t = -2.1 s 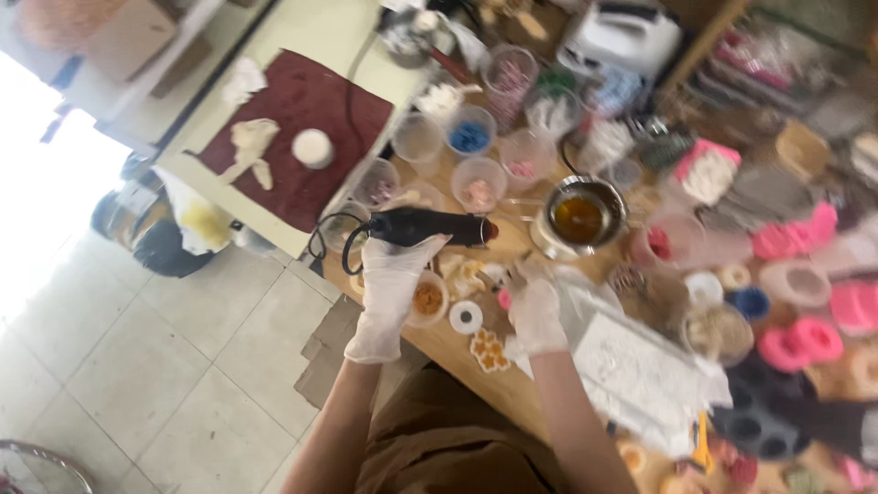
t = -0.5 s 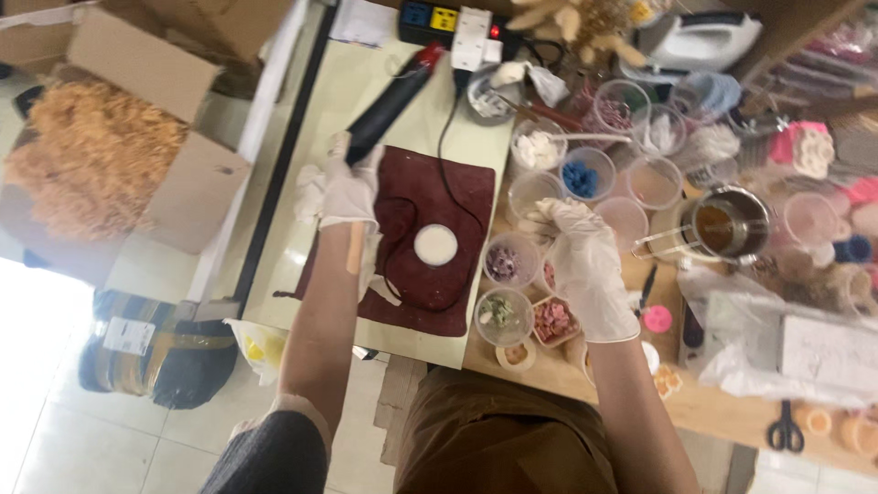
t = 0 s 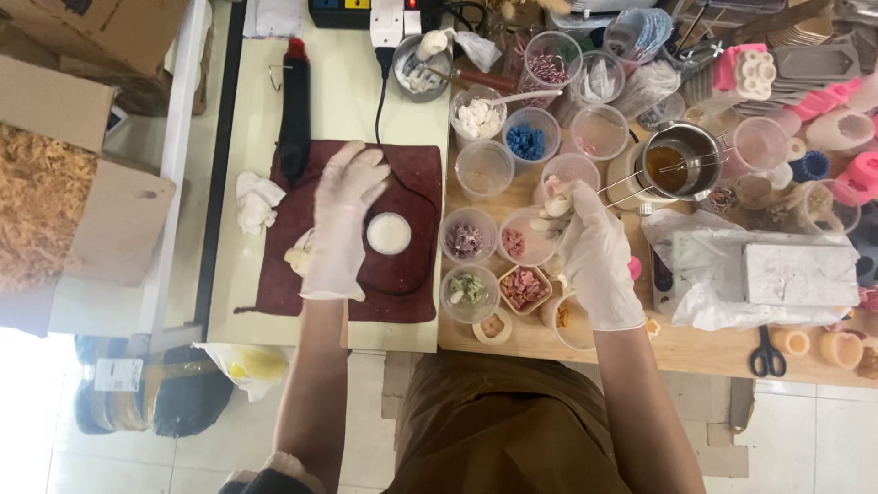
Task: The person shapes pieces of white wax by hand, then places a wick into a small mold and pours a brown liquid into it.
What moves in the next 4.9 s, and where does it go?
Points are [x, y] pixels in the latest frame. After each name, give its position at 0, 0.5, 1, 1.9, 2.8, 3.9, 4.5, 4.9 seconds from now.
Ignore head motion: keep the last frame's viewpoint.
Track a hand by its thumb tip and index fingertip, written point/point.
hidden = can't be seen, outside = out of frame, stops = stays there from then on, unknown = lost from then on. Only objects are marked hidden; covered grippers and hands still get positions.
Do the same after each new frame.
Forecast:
round silicone mold with white wax: [388, 233] [461, 226] [583, 241] [611, 253] [613, 271] [604, 260] [607, 270] [603, 278]
left hand: [366, 174]/[359, 153] [480, 248]/[440, 185] [561, 238]/[564, 219] [592, 249]/[593, 232] [590, 248]/[592, 244] [575, 234]/[584, 232] [585, 240]/[592, 235] [598, 248]/[601, 239]
right hand: [587, 191]/[565, 193] [525, 232]/[510, 221] [585, 238]/[566, 207] [611, 259]/[591, 211] [617, 279]/[581, 219] [606, 268]/[587, 225] [620, 283]/[576, 229] [611, 283]/[566, 231]

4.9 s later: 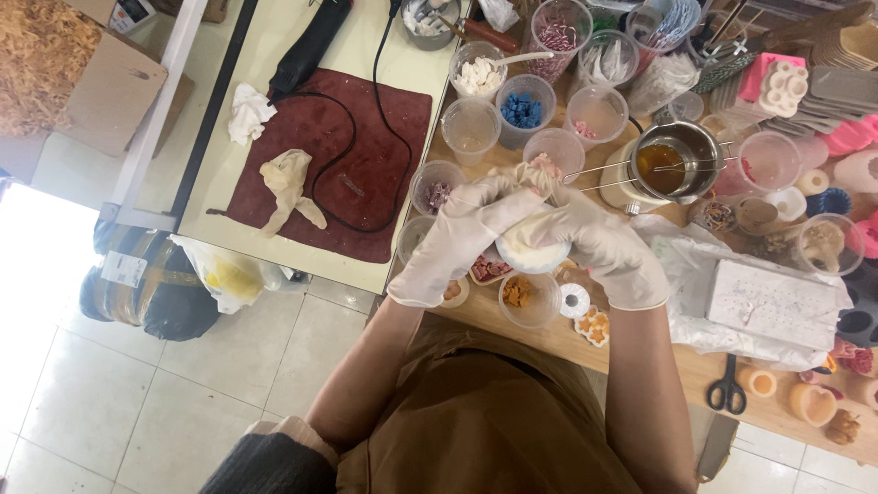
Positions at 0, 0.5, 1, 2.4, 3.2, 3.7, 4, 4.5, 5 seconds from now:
round silicone mold with white wax: [535, 237] [532, 210] [514, 201] [529, 222] [506, 224] [496, 225] [500, 227] [497, 228] [494, 209]
left hand: [529, 199]/[540, 196] [504, 188]/[517, 167] [491, 183]/[509, 163] [496, 213]/[515, 169] [496, 193]/[509, 193] [484, 179]/[494, 195] [488, 182]/[500, 186] [486, 194]/[499, 179] [517, 193]/[499, 192]
right hand: [535, 237]/[510, 184] [529, 220]/[513, 163] [536, 164]/[523, 164] [532, 202]/[524, 180] [521, 190]/[508, 196] [521, 187]/[510, 186] [529, 212]/[514, 187] [515, 232]/[492, 191] [524, 208]/[503, 176]

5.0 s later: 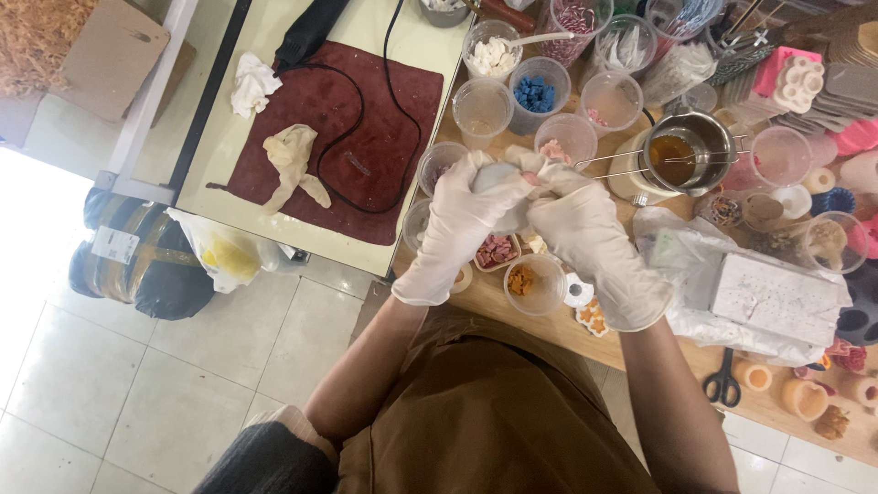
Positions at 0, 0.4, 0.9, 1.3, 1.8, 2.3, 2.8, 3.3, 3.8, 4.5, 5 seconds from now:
round silicone mold with white wax: [502, 196] [500, 191] [508, 195] [506, 177] [510, 189] [511, 191] [532, 222] [514, 219] [474, 194] [372, 149] [349, 152]
left hand: [528, 181]/[509, 179] [525, 172]/[507, 176] [509, 164]/[506, 160] [497, 151]/[502, 146] [517, 150]/[526, 147] [507, 164]/[529, 130] [546, 229]/[558, 201] [521, 223]/[535, 206] [480, 204]/[489, 173] [374, 144]/[368, 134] [468, 199]/[459, 176]
right hand: [533, 197]/[513, 162] [518, 202]/[511, 166] [506, 221]/[507, 170] [531, 187]/[519, 161] [546, 161]/[536, 145] [531, 167]/[543, 171] [533, 188]/[537, 202] [541, 179]/[538, 208] [502, 179]/[493, 181] [557, 139]/[492, 128] [460, 106]/[450, 91]

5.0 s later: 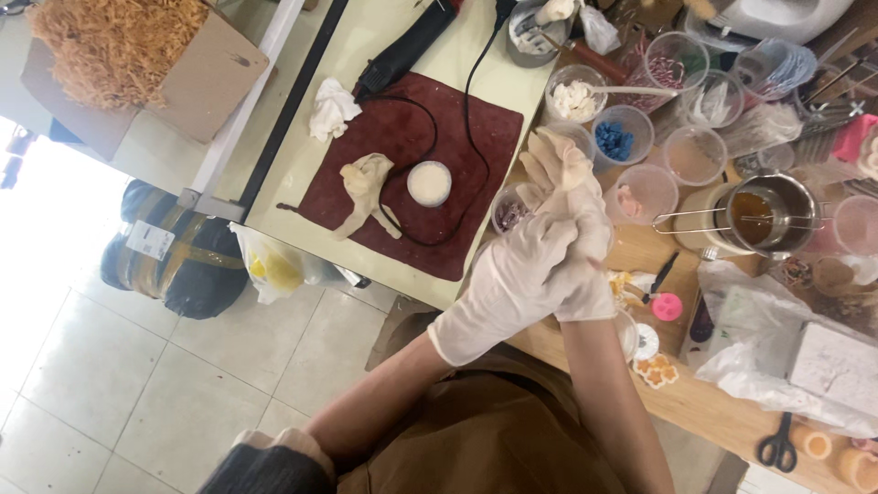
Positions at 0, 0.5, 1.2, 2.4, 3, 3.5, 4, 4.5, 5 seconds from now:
round silicone mold with white wax: [429, 184] [429, 184] [429, 184] [441, 192] [433, 203] [444, 203] [427, 215] [416, 208] [420, 199]
left hand: [582, 262]/[574, 237] [572, 298]/[566, 266] [575, 289]/[558, 263] [431, 224]/[447, 149] [433, 181]/[445, 180] [432, 177]/[439, 180] [428, 178]/[445, 183] [420, 165]/[429, 184] [427, 163]/[437, 167]
right hand: [578, 164]/[557, 142] [531, 169]/[519, 147] [581, 179]/[531, 155] [460, 191]/[463, 188] [448, 181]/[443, 187] [453, 180]/[444, 186] [432, 187]/[432, 207] [440, 188]/[428, 198] [444, 208]/[426, 178]

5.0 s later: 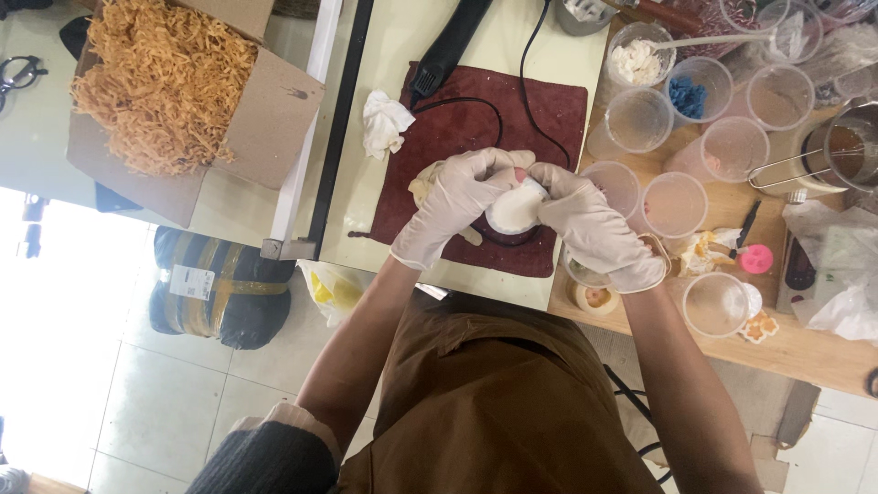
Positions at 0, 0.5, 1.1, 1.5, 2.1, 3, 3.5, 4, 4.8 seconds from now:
round silicone mold with white wax: [514, 207] [505, 183] [506, 178] [518, 171] [513, 186] [500, 176] [494, 180] [505, 163] [516, 162]
left hand: [520, 170]/[525, 170] [511, 152]/[506, 135] [500, 146]/[494, 142] [510, 129]/[513, 126] [546, 142]/[530, 136] [485, 120]/[492, 140] [490, 113]/[498, 141] [491, 97]/[504, 104] [488, 139]/[502, 145]
right hand: [537, 212]/[511, 183] [526, 184]/[514, 144] [514, 208]/[517, 125] [539, 186]/[525, 135] [530, 180]/[520, 152] [511, 205]/[502, 144] [523, 188]/[500, 159] [538, 157]/[528, 130] [549, 152]/[532, 140]

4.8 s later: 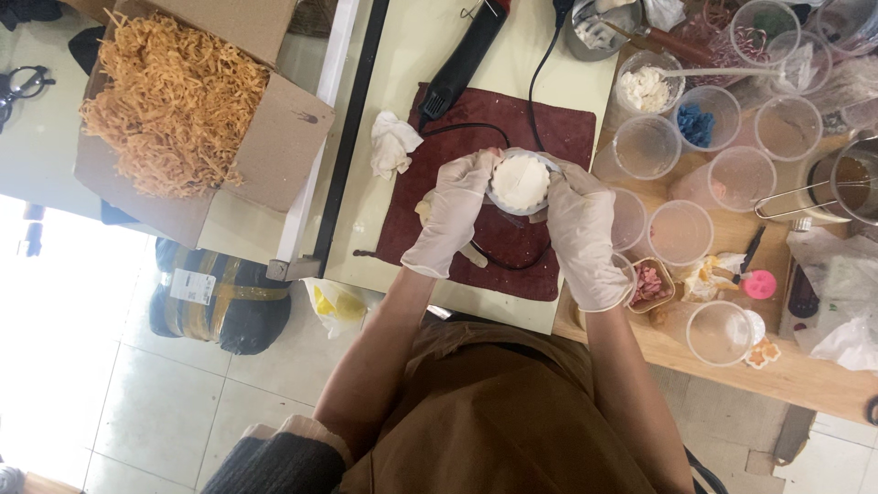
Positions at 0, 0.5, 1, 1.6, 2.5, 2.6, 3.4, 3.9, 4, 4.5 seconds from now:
round silicone mold with white wax: [520, 182] [517, 190] [516, 195] [507, 191] [498, 193] [498, 195] [515, 205] [511, 196] [510, 196] [509, 189]
left hand: [491, 156]/[506, 161] [485, 178]/[501, 162] [485, 189]/[506, 173] [477, 183]/[492, 174] [473, 198]/[489, 178] [473, 197]/[492, 176] [490, 195]/[515, 167] [490, 183]/[519, 163] [491, 186]/[516, 168] [486, 172]/[504, 168]
right hand: [553, 172]/[536, 159] [546, 170]/[537, 162] [547, 171]/[538, 172] [545, 171]/[533, 174] [535, 179]/[521, 171] [531, 187]/[516, 171] [536, 205]/[535, 184] [544, 194]/[527, 166] [543, 191]/[527, 162] [534, 179]/[517, 169]

